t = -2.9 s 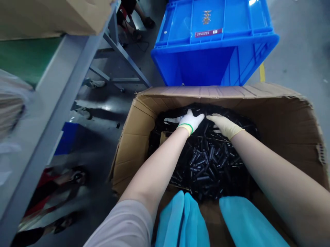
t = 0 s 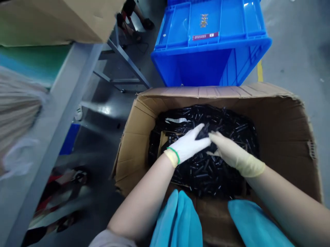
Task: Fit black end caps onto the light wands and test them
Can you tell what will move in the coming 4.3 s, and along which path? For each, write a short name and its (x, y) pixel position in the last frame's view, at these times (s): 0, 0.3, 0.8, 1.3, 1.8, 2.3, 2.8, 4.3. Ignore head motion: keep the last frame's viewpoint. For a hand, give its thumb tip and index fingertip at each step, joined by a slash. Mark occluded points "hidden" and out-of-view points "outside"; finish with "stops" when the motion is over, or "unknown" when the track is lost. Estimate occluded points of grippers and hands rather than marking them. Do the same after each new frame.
left hand: (208, 139)/(205, 125) (199, 152)/(197, 144) (194, 162)/(192, 149) (182, 161)/(173, 149) (197, 192)/(191, 189) (205, 182)/(205, 182) (202, 184)/(194, 185) (219, 204)/(213, 209)
right hand: (210, 131)/(206, 126) (220, 154)/(221, 143) (246, 172)/(248, 175) (230, 168)/(226, 154) (232, 164)/(230, 152) (231, 173)/(222, 172) (220, 160)/(222, 159) (244, 173)/(245, 174)

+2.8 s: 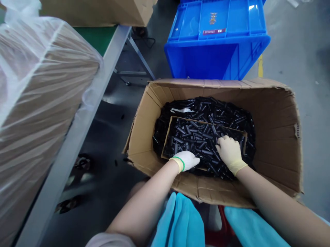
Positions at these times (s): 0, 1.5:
left hand: (201, 162)/(194, 164) (215, 175)/(209, 181)
right hand: (217, 144)/(219, 144) (238, 156)/(239, 157)

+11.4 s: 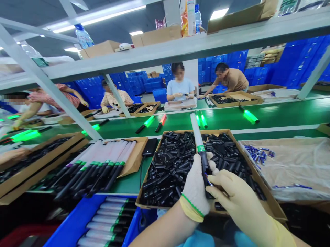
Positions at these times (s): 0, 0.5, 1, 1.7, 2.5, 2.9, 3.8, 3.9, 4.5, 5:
light wand with black handle: (201, 152) (192, 155) (206, 157) (214, 164) (200, 156) (208, 168) (142, 165) (143, 168) (145, 167) (150, 169)
small blue battery: (209, 182) (196, 183) (207, 184) hidden hidden hidden hidden hidden hidden hidden
small blue battery: hidden hidden (299, 180) (225, 188) hidden hidden hidden hidden hidden hidden
small blue battery: hidden hidden hidden hidden hidden (239, 171) (142, 186) (144, 191) (146, 190) (150, 192)
left hand: (197, 154)/(209, 156) (187, 156)/(201, 157) (203, 158)/(215, 159) (213, 165)/(223, 173) (197, 153)/(204, 158) (204, 167)/(213, 174) (141, 169)/(149, 168) (139, 172)/(148, 168) (143, 170)/(152, 167) (148, 172)/(157, 169)
right hand: (211, 184)/(208, 182) (244, 171)/(235, 164) (302, 172)/(307, 177) (233, 188)/(231, 188) (259, 156)/(264, 159) (247, 169)/(242, 171) (192, 164)/(188, 165) (186, 167)/(184, 167) (216, 159)/(214, 157) (194, 168)/(194, 168)

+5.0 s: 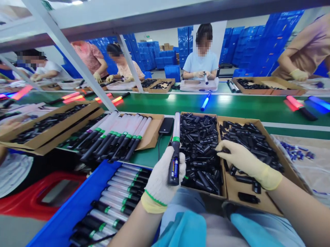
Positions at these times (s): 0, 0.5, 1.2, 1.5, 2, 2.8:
light wand with black handle: (175, 146) (177, 145) (189, 147) (192, 149) (205, 152) (218, 149)
small blue battery: (176, 169) (177, 167) (189, 171) (194, 172) (207, 178) hidden
black plastic battery cover: hidden hidden hidden (213, 158) (211, 165) (215, 176)
left hand: (173, 149)/(182, 147) (174, 148)/(183, 146) (186, 149)/(194, 154) (190, 152)/(199, 160) (201, 154)/(212, 160) (217, 174)/(219, 159)
right hand: (218, 153)/(218, 152) (225, 153)/(219, 152) (209, 156)/(208, 156) (220, 153)/(216, 153) (215, 166)/(214, 158) (218, 177)/(207, 168)

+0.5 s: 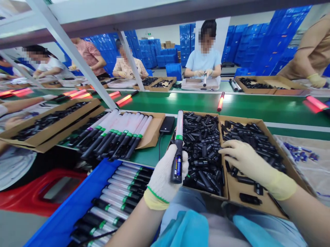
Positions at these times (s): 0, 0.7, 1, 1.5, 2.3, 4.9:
light wand with black handle: (178, 145) (191, 147) (194, 149) (207, 152) (222, 150) (184, 112)
small blue battery: (178, 167) (190, 171) (196, 173) (209, 178) hidden hidden
black plastic battery cover: hidden hidden (215, 158) (213, 165) (217, 176) hidden
left hand: (175, 147)/(184, 145) (188, 149)/(196, 154) (192, 152)/(201, 160) (203, 154)/(214, 161) (219, 175)/(222, 160) (195, 178)/(189, 161)
right hand: (227, 153)/(221, 152) (211, 156)/(209, 156) (222, 153)/(218, 153) (217, 166)/(216, 159) (220, 177)/(209, 168) (180, 218)/(154, 205)

